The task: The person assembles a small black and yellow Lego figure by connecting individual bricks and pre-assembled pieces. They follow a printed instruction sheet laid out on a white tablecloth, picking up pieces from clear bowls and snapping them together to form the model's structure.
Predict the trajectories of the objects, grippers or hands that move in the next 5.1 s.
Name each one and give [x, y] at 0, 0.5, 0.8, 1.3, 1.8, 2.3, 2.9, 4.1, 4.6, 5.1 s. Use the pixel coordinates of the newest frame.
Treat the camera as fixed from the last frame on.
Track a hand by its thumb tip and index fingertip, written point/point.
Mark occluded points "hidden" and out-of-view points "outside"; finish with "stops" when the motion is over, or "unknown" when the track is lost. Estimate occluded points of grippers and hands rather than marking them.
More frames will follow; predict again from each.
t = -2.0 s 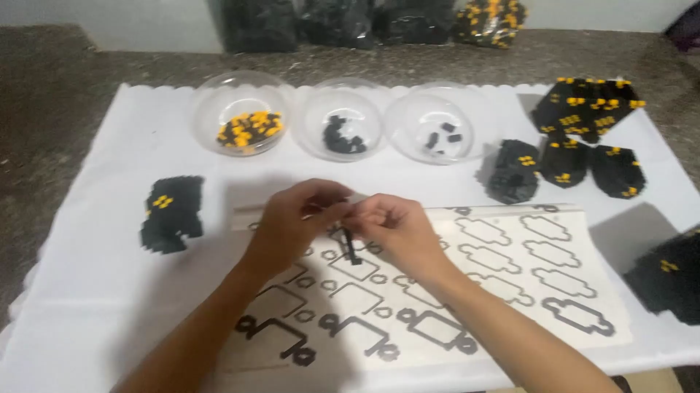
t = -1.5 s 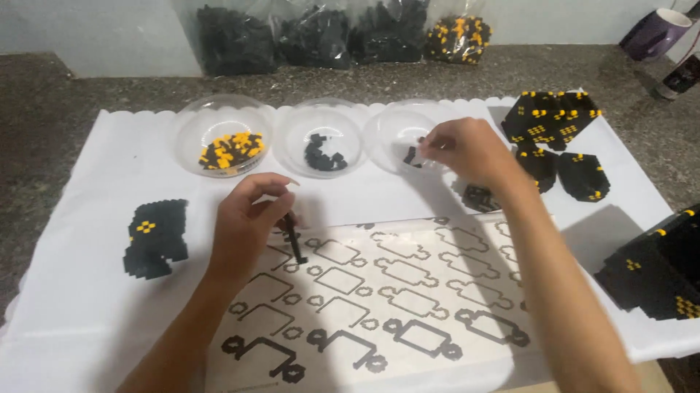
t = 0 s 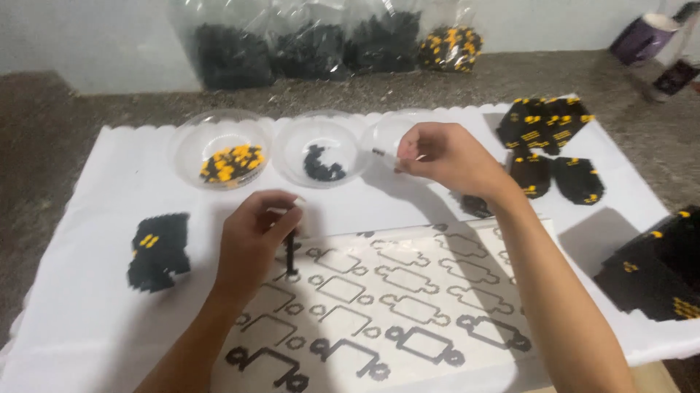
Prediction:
long black brick strip assembly: [290, 249] [276, 238] [276, 240] [264, 232] [254, 233] [272, 238] [289, 240] [287, 241] [296, 244] [249, 222]
small black brick: hidden hidden hidden hidden [386, 137] [342, 211] [347, 208] [322, 240] [328, 233] [322, 244]
left hand: [298, 210]/[292, 200] [281, 199]/[275, 193] [280, 198]/[275, 192] [264, 192]/[257, 180] [252, 190]/[251, 184] [280, 197]/[280, 189] [298, 210]/[298, 191] [288, 210]/[297, 200] [302, 214]/[309, 202] [248, 192]/[269, 175]
right hand: [396, 170]/[397, 160] [417, 141]/[413, 132] [418, 146]/[415, 135] [413, 150]/[409, 141] [392, 140]/[382, 130] [353, 218]/[347, 203] [358, 217]/[352, 201] [329, 240]/[321, 232] [340, 236]/[330, 227] [334, 243]/[326, 239]

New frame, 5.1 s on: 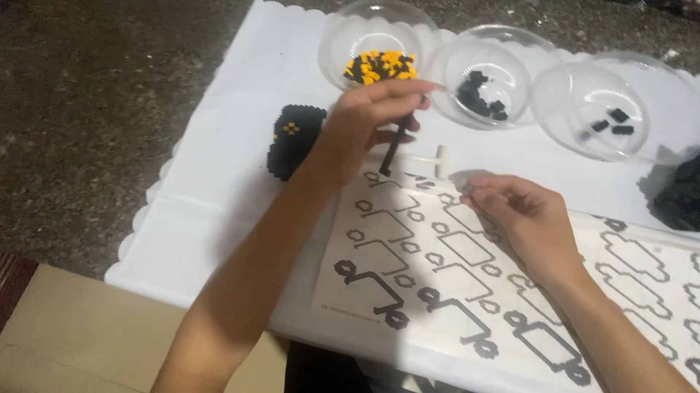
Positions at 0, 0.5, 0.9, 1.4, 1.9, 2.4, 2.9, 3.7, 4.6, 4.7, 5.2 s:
long black brick strip assembly: [398, 138] [360, 179] [362, 182] [421, 199] [462, 172] [462, 170] [459, 170] [461, 169] [463, 171] [463, 175] [461, 204]
small black brick: [467, 189] [456, 196] [456, 195] [478, 178] [491, 167] [491, 167] [492, 168] stops
left hand: [416, 100]/[436, 88] [384, 166]/[396, 169] [384, 165]/[393, 169] [463, 176]/[470, 163] [484, 171]/[478, 151] [482, 170]/[481, 148] [482, 169]/[483, 149] [482, 171]/[484, 150] [487, 173]/[483, 150] [488, 177]/[484, 154] [493, 179]/[485, 156]
right hand: [477, 192]/[465, 185] [468, 199]/[458, 196] [466, 200]/[451, 191] [487, 185]/[479, 171] [498, 177]/[495, 161] [500, 180]/[500, 164] [501, 180]/[498, 162] [496, 177]/[495, 159] [503, 181]/[496, 163] stops

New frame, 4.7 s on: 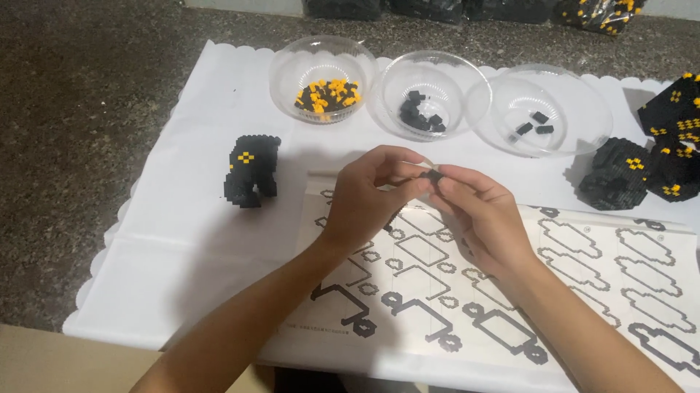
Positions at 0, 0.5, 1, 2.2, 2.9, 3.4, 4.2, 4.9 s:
long black brick strip assembly: [409, 183] [410, 210] [408, 213] [425, 258] [433, 263] [431, 263] [428, 246] [436, 255]
small white toy hammer: [322, 174] [322, 174] [322, 174] [358, 171] [401, 209] [409, 219] [354, 163] [352, 169]
left hand: [427, 182]/[422, 162] [431, 184]/[424, 164] [430, 187]/[421, 164] [351, 181]/[360, 165] [394, 207]/[394, 212] [401, 213]/[398, 221] [354, 169]/[358, 167] [351, 176]/[353, 168]
right hand: [443, 185]/[437, 168] [445, 182]/[437, 171] [442, 183]/[435, 175] [404, 235]/[395, 219] [406, 251]/[404, 214] [401, 252]/[403, 220] [407, 246]/[398, 212] [408, 234]/[396, 207]

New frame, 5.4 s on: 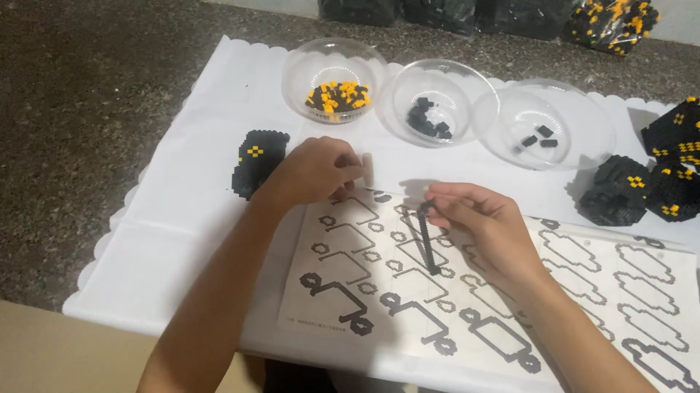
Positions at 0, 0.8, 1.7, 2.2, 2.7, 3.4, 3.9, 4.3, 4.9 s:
long black brick strip assembly: [427, 240] [417, 237] [416, 236] [412, 241] [416, 258] [406, 258] [407, 259] [407, 259] [411, 242]
small white toy hammer: [362, 168] [358, 164] [354, 167] [379, 170] [424, 216] [368, 173] [363, 176] [364, 176] [382, 171]
left hand: [357, 172]/[357, 168] [357, 165]/[353, 179] [364, 160]/[350, 180] [376, 171]/[379, 172] [414, 211]/[408, 219] [358, 174]/[370, 165] [344, 196]/[366, 165] [344, 196]/[367, 165] [355, 192]/[375, 158]
right hand: [444, 209]/[429, 193] [440, 203]/[434, 189] [443, 203]/[437, 189] [436, 212]/[430, 193] [423, 224]/[414, 212] [422, 232]/[410, 216] [421, 232]/[412, 217] [420, 230]/[409, 216] [426, 216]/[423, 193]

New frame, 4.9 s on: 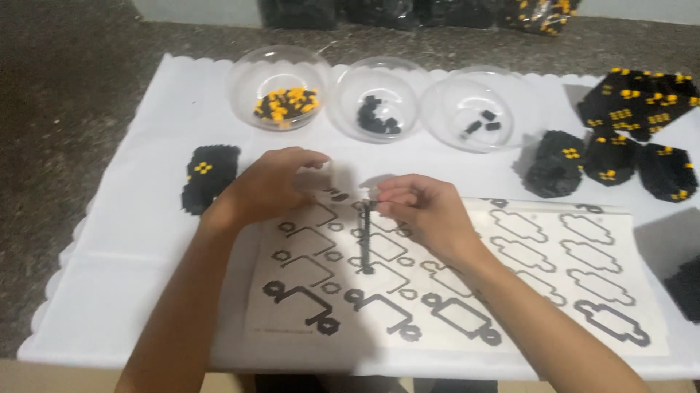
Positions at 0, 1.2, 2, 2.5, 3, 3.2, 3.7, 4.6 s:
long black brick strip assembly: [364, 238] [350, 226] [338, 227] [280, 187] [255, 198] [269, 209] [266, 226] [266, 226]
small white toy hammer: [324, 174] [283, 174] stops
small black brick: hidden hidden hidden [486, 92] [451, 153] [439, 168] [404, 193] [388, 207]
oblong black brick: [474, 127] [474, 127] [471, 127] [489, 89] [454, 150] [440, 165] [406, 191] [392, 206]
left hand: [310, 196]/[327, 161] [367, 191]/[373, 189] [364, 187]/[367, 193] [308, 136]/[314, 140] [301, 150]/[306, 156] [312, 178]/[314, 178] [353, 204]/[353, 170] [379, 217]/[385, 192]
right hand: [379, 211]/[375, 189] [514, 93]/[510, 82] [486, 127]/[471, 117] [491, 102]/[482, 92] [458, 156]/[451, 146] [444, 170]/[433, 160] [407, 200]/[403, 179] [396, 211]/[386, 190]

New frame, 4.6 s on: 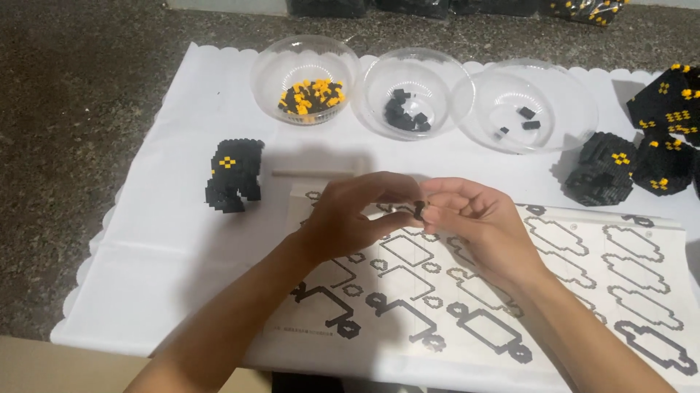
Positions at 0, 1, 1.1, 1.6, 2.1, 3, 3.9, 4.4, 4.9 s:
long black brick strip assembly: [295, 229] [295, 229] [295, 229] [295, 229] [301, 213] [302, 224] [345, 214] [300, 213] [292, 216]
small black brick: [419, 210] [349, 125] [359, 141] [396, 175] [403, 190] [401, 200] [412, 194] [412, 193] [373, 223]
oblong black brick: [421, 207] [523, 120] stops
left hand: [409, 220]/[417, 195] [342, 131]/[355, 113] [360, 148]/[368, 130] [372, 193]/[378, 162] [331, 184]/[346, 168] [333, 194]/[347, 177] [371, 179]/[380, 164] [341, 180]/[346, 167] [329, 191]/[334, 178]
right hand: [426, 214]/[416, 191] [545, 100]/[545, 84] [516, 108]/[514, 93] [400, 179]/[396, 171] [410, 193]/[398, 193] [403, 203]/[393, 202] [426, 195]/[406, 191] [419, 199]/[409, 187] [382, 224]/[367, 210]

